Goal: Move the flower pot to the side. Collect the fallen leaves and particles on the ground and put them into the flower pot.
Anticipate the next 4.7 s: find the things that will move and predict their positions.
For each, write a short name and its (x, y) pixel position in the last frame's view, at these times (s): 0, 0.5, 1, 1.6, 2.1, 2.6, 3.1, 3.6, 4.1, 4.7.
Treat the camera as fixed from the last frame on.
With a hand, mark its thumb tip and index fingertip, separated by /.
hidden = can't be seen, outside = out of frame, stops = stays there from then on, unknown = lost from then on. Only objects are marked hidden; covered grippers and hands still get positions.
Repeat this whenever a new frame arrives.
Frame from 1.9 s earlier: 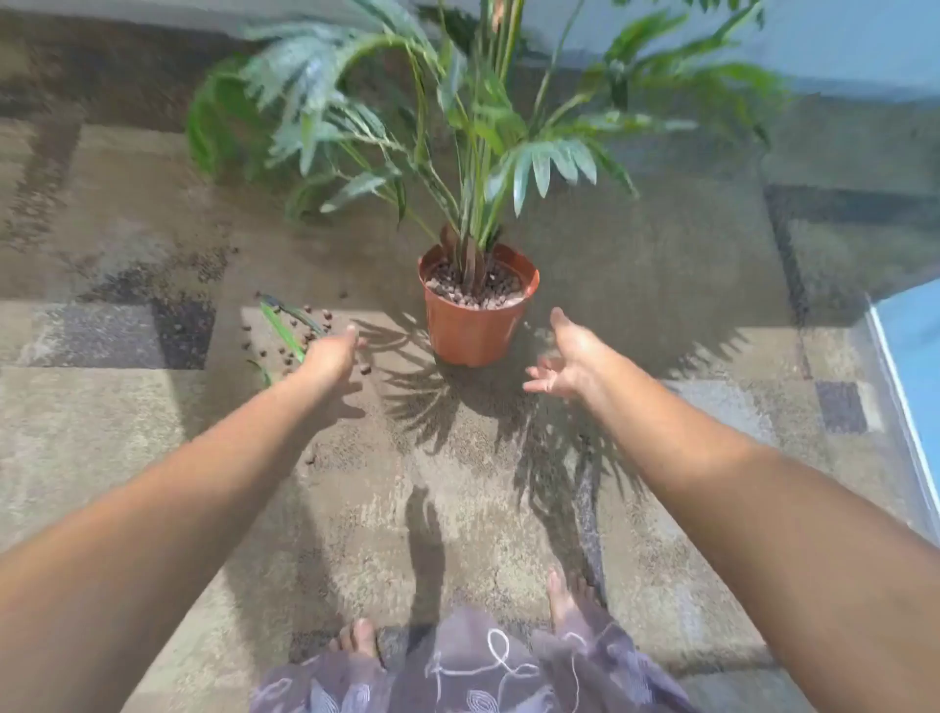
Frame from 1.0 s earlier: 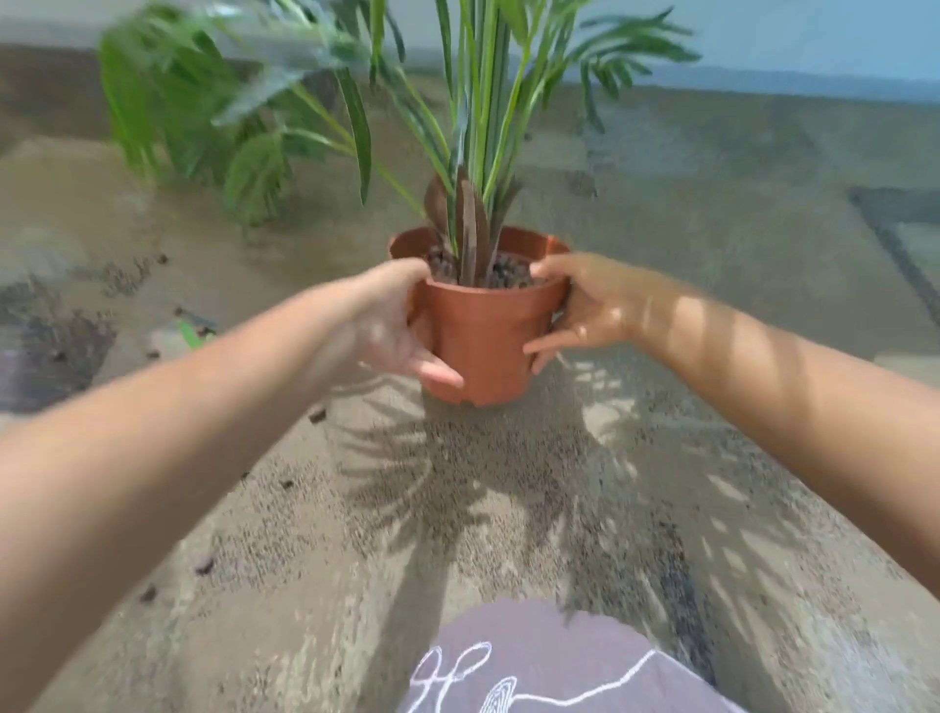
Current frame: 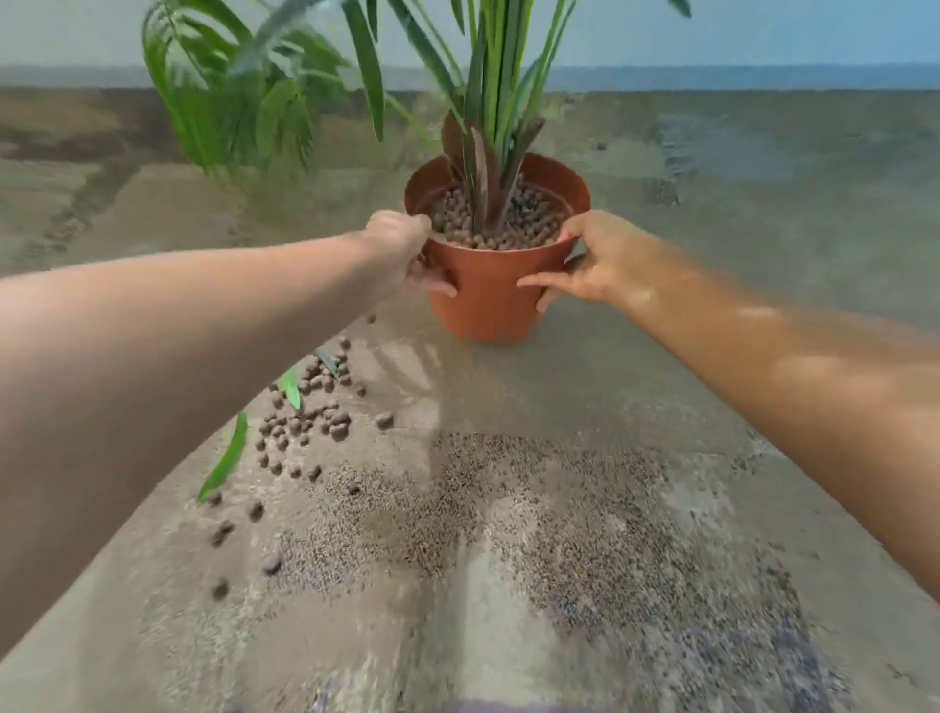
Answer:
left hand: (430, 241)/(429, 254) (416, 231)/(420, 257) (226, 353)/(230, 343) (174, 366)/(157, 360) (173, 360)/(159, 344) (168, 360)/(155, 349) (165, 360)/(154, 350) (167, 362)/(154, 347) (165, 361)/(148, 351) (160, 361)/(150, 364)
right hand: (554, 260)/(552, 242) (522, 264)/(521, 248) (487, 340)/(520, 306) (436, 458)/(431, 405) (368, 328)/(351, 300) (314, 289)/(301, 280) (258, 274)/(251, 269) (268, 303)/(262, 301) (272, 319)/(242, 318) (369, 332)/(356, 309)

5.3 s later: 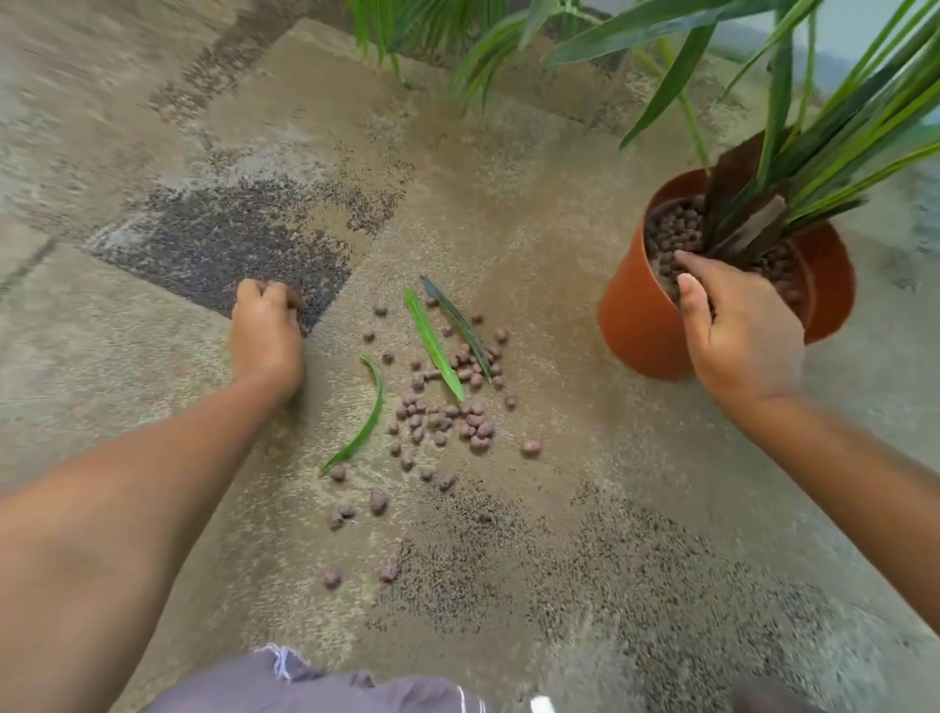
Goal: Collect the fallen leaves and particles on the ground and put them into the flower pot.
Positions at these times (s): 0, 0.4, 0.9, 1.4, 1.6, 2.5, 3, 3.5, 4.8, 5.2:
straight bright green leaf: (433, 344) (433, 344) (433, 344) (401, 318) (408, 345) (737, 316) (702, 316) stops
dark green leaf: (458, 323) (458, 323) (458, 323) hidden hidden (722, 290) (703, 305) stops
left hand: (284, 310)/(289, 305) (378, 297)/(382, 288) (390, 302)/(387, 300) (367, 341)/(372, 329) (333, 391)/(337, 366) (352, 490)/(335, 457) (344, 577)/(319, 540) (368, 541)/(364, 497) (411, 434)/(423, 392) (355, 451)/(357, 430)
right hand: (687, 272)/(682, 250) (679, 279)/(686, 239) (473, 318)/(465, 294) (411, 325)/(402, 302) (418, 344)/(395, 332) (714, 233)/(701, 204) (503, 452)/(520, 425) (473, 525)/(465, 514) (580, 347)/(561, 333) (840, 289)/(768, 280)

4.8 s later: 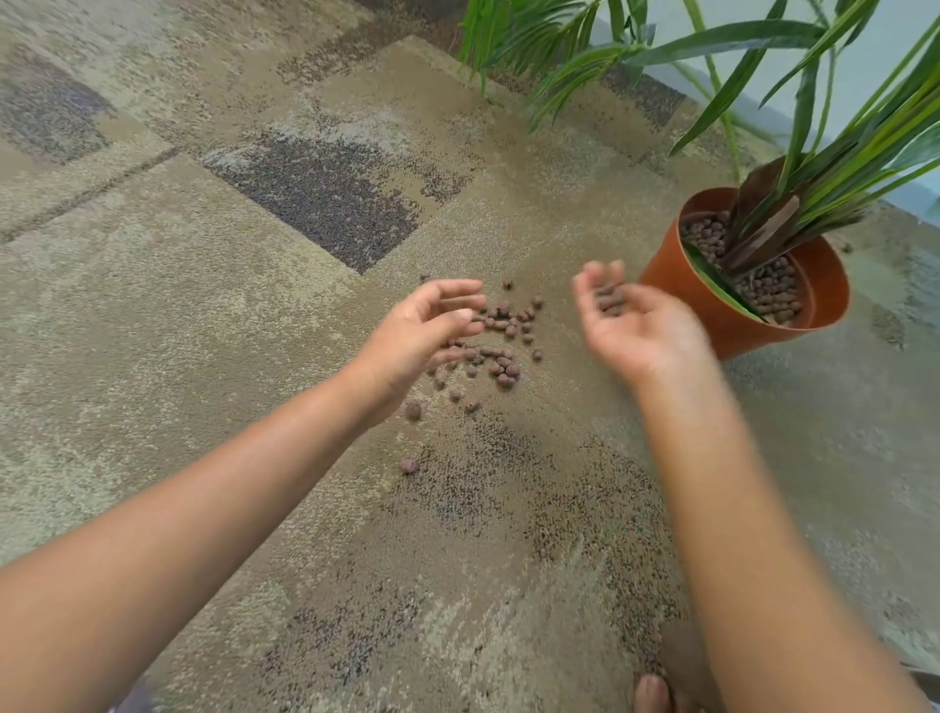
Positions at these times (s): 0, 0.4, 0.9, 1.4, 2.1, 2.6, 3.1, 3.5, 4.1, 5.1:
curved green leaf: (413, 336) (413, 336) (413, 336) (413, 336) (417, 299) hidden hidden hidden (442, 342) (481, 324)
brown clay pebbles: (488, 353) (488, 353) (488, 353) (488, 353) (472, 351) (471, 379) (471, 379) (471, 379) (471, 379) (504, 356)
left hand: (472, 317)/(486, 289) (407, 348)/(412, 331) (424, 473)/(406, 403) (438, 405)/(428, 386) (494, 320)/(489, 321) (667, 210)/(660, 209) (753, 221)/(738, 238) (499, 290)/(489, 262) (454, 369)/(434, 313) (511, 326)/(503, 330)
right hand: (619, 283)/(607, 266) (836, 268)/(777, 270) (551, 304)/(556, 290) (487, 337)/(497, 302) (481, 348)/(470, 337) (636, 291)/(631, 270) (776, 274)/(749, 296) (606, 315)/(622, 279) (466, 368)/(504, 327) (534, 321)/(539, 316)

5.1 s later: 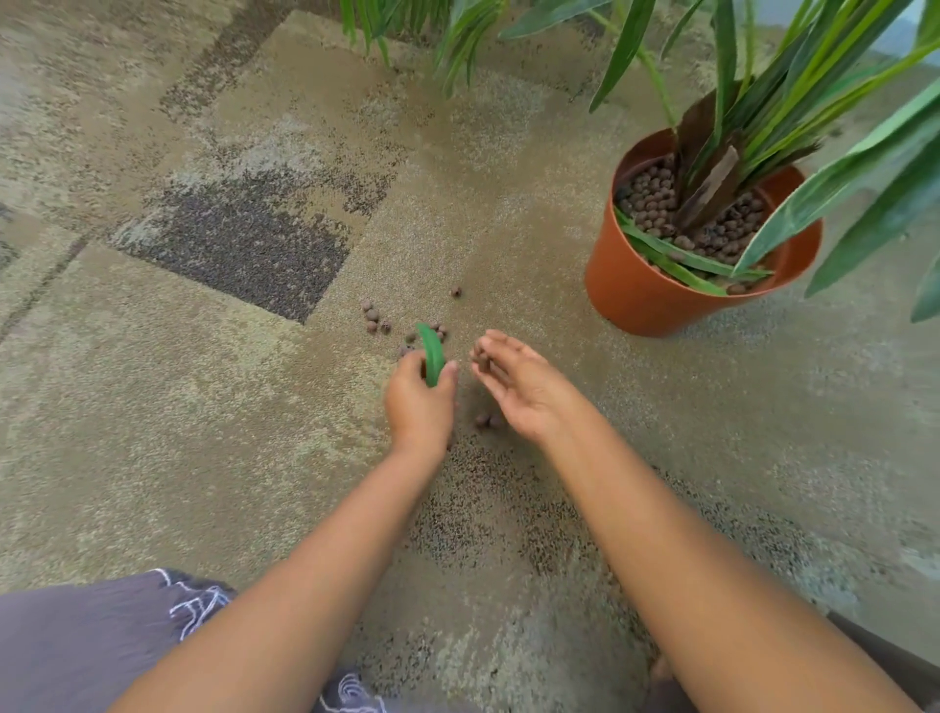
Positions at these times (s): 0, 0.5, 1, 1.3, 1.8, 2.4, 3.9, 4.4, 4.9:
curved green leaf: (432, 353) (530, 289) (653, 209) stops
brown clay pebbles: (470, 368) (435, 409) stops

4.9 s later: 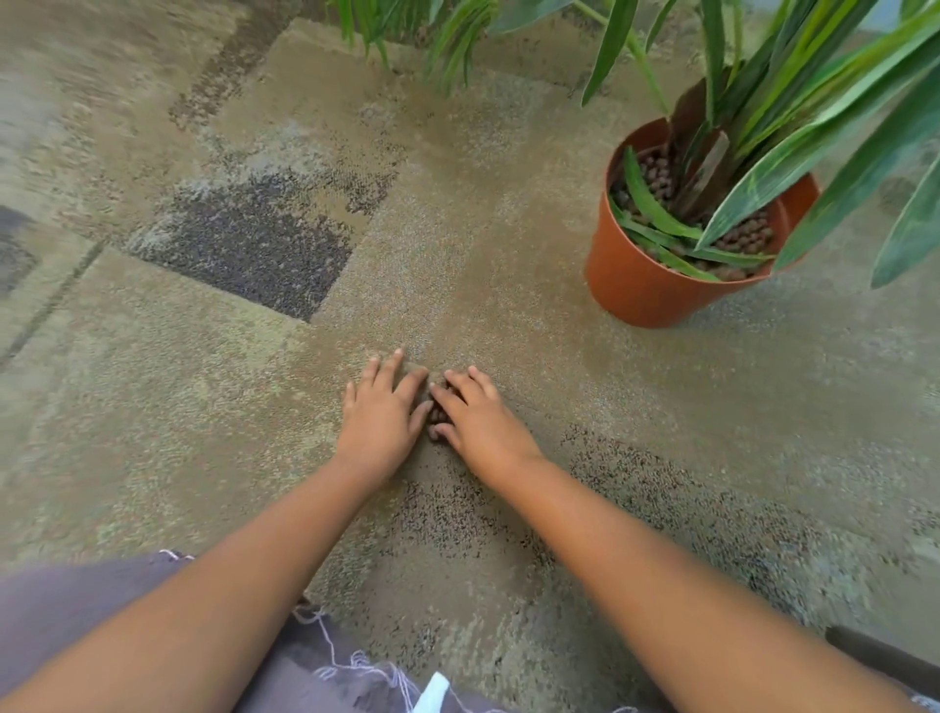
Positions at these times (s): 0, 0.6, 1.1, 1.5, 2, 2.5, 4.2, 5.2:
brown clay pebbles: (438, 407) (425, 417) (456, 417) (468, 424) (468, 424) (468, 424) (468, 424) (455, 424)
left hand: (428, 397)/(420, 362) (401, 399)/(404, 365) (421, 381)/(427, 379) (530, 305)/(534, 300) (628, 176)/(607, 157) (407, 440)/(432, 383) (578, 224)/(569, 208) (459, 442)/(451, 424)
right hand: (438, 422)/(434, 377) (438, 407)/(421, 399) (473, 385)/(462, 371) (567, 260)/(561, 238) (658, 210)/(674, 180) (479, 447)/(460, 402) (611, 234)/(639, 236) (467, 435)/(456, 418)

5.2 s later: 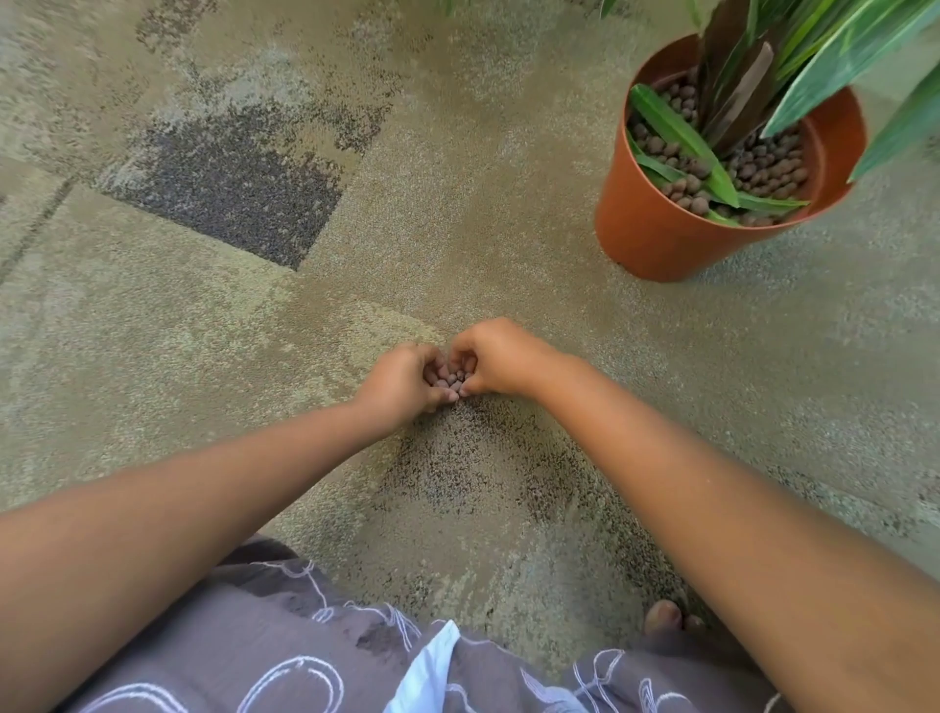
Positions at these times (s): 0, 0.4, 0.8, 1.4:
brown clay pebbles: (448, 378) (492, 297) (698, 112) (688, 177)
left hand: (453, 397)/(444, 378) (493, 312)/(491, 303) (681, 122)/(676, 76) (460, 510)/(449, 376)
right hand: (461, 390)/(450, 371) (493, 314)/(482, 297) (687, 113)/(700, 91) (511, 492)/(474, 378)

